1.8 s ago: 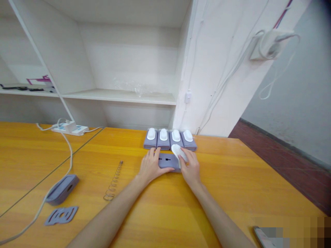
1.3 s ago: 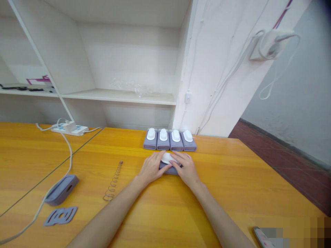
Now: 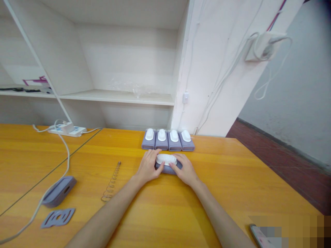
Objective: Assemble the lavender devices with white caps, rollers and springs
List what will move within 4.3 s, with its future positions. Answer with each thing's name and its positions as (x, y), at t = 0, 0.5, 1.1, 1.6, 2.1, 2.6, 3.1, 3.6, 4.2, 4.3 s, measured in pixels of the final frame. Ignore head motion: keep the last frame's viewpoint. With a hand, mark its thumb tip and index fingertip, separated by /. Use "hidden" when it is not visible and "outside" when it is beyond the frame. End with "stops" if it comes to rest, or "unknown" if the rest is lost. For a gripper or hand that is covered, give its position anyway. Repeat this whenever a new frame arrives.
left hand: (163, 163)/(163, 152) (167, 169)/(161, 156) (170, 169)/(159, 158) (170, 168)/(159, 156) (170, 168)/(159, 157) (170, 168)/(161, 158) (170, 167)/(161, 159) (168, 167)/(162, 156) (127, 170)/(123, 168) (118, 172)/(115, 172)
right hand: (171, 164)/(171, 157) (170, 164)/(172, 155) (173, 162)/(173, 155) (171, 162)/(172, 155) (171, 162)/(172, 156) (173, 162)/(174, 155) (170, 165)/(173, 153) (173, 160)/(175, 152) stops

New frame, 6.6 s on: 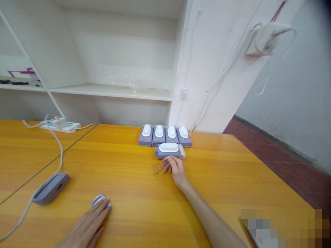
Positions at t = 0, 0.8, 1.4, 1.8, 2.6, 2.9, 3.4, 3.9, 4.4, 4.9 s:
metal coil spring: (163, 166) (173, 161) (175, 159) (176, 162) (176, 165) (176, 165) (176, 166) (176, 166) (176, 163) (174, 163)
flat lavender slotted plate: (100, 203) (156, 161) (162, 164) (160, 164) (158, 158) stops
left hand: (95, 231)/(109, 209) (153, 161)/(158, 155) (163, 165)/(164, 156) (160, 160)/(162, 154) (158, 156)/(153, 151) (159, 156)/(161, 152) (160, 158)/(158, 150) (161, 160)/(160, 150) (161, 159)/(159, 148) (160, 159)/(157, 148)
right hand: (169, 157)/(164, 163) (181, 150)/(177, 154) (174, 153)/(173, 159) (163, 160)/(164, 157) (162, 161)/(164, 154) (164, 160)/(162, 155) (163, 161)/(163, 156) (164, 160)/(164, 155) (164, 159)/(165, 154) (162, 162)/(163, 155)

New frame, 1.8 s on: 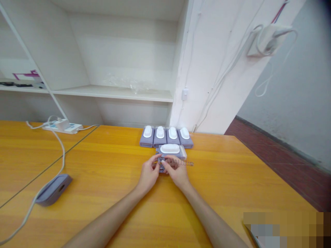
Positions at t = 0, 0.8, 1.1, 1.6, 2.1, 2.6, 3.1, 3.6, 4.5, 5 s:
metal coil spring: (177, 163) (177, 167) (178, 166) (177, 167) (178, 167) (178, 165) (176, 165) (175, 166) (174, 160) (166, 155)
flat lavender slotted plate: (162, 165) (159, 159) (162, 159) (161, 159) (161, 158) (161, 158) (161, 159) (163, 159) (162, 159) (162, 162)
left hand: (162, 161)/(163, 155) (160, 158)/(154, 152) (160, 157)/(162, 154) (161, 159)/(160, 151) (163, 161)/(161, 151) (162, 160)/(160, 150) (161, 160)/(159, 149) (163, 163)/(162, 149) stops

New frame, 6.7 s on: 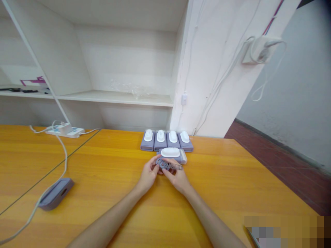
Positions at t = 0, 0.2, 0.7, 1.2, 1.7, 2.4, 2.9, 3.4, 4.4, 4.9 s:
metal coil spring: (171, 166) (175, 170) (176, 174) (174, 168) (175, 178) (174, 172) (161, 156) (160, 150) (167, 156) (164, 160)
flat lavender slotted plate: (162, 164) (163, 163) (164, 165) (164, 166) (165, 168) (165, 169) (161, 165) (157, 165) (161, 157) (158, 159)
hollow lavender housing: (56, 194) (56, 194) (56, 194) (56, 194) (56, 194) (56, 194) (56, 194) (56, 194) (56, 194) (68, 189)
left hand: (162, 164)/(162, 156) (161, 164)/(162, 155) (162, 164)/(163, 157) (161, 161)/(161, 158) (161, 163)/(158, 161) (162, 162)/(160, 161) (157, 159)/(157, 158) (153, 159)/(151, 156) (127, 158)/(125, 157) unknown
right hand: (164, 170)/(163, 160) (164, 168)/(163, 161) (164, 168)/(162, 161) (164, 169)/(163, 161) (163, 170)/(162, 163) (164, 170)/(162, 164) (162, 170)/(162, 163) (173, 165)/(176, 153) (172, 166)/(170, 154) (170, 165)/(166, 156)

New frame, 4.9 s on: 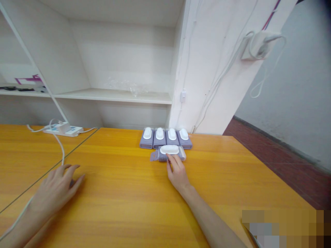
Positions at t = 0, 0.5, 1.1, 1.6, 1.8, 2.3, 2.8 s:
metal coil spring: (163, 157) (163, 158) (167, 155) (178, 154) (181, 157) (184, 160) (184, 160)
flat lavender slotted plate: (157, 156) (157, 157) (160, 153) (180, 144) (192, 151) (195, 165) (194, 166)
hollow lavender housing: (68, 187) (78, 183) (151, 175) (168, 170) (166, 168) stops
right hand: (169, 162)/(165, 153) (170, 162)/(165, 154) (171, 161)/(167, 155) (173, 157)/(174, 155) (174, 157)/(176, 155) (176, 156)/(177, 153) (175, 157)/(176, 151)

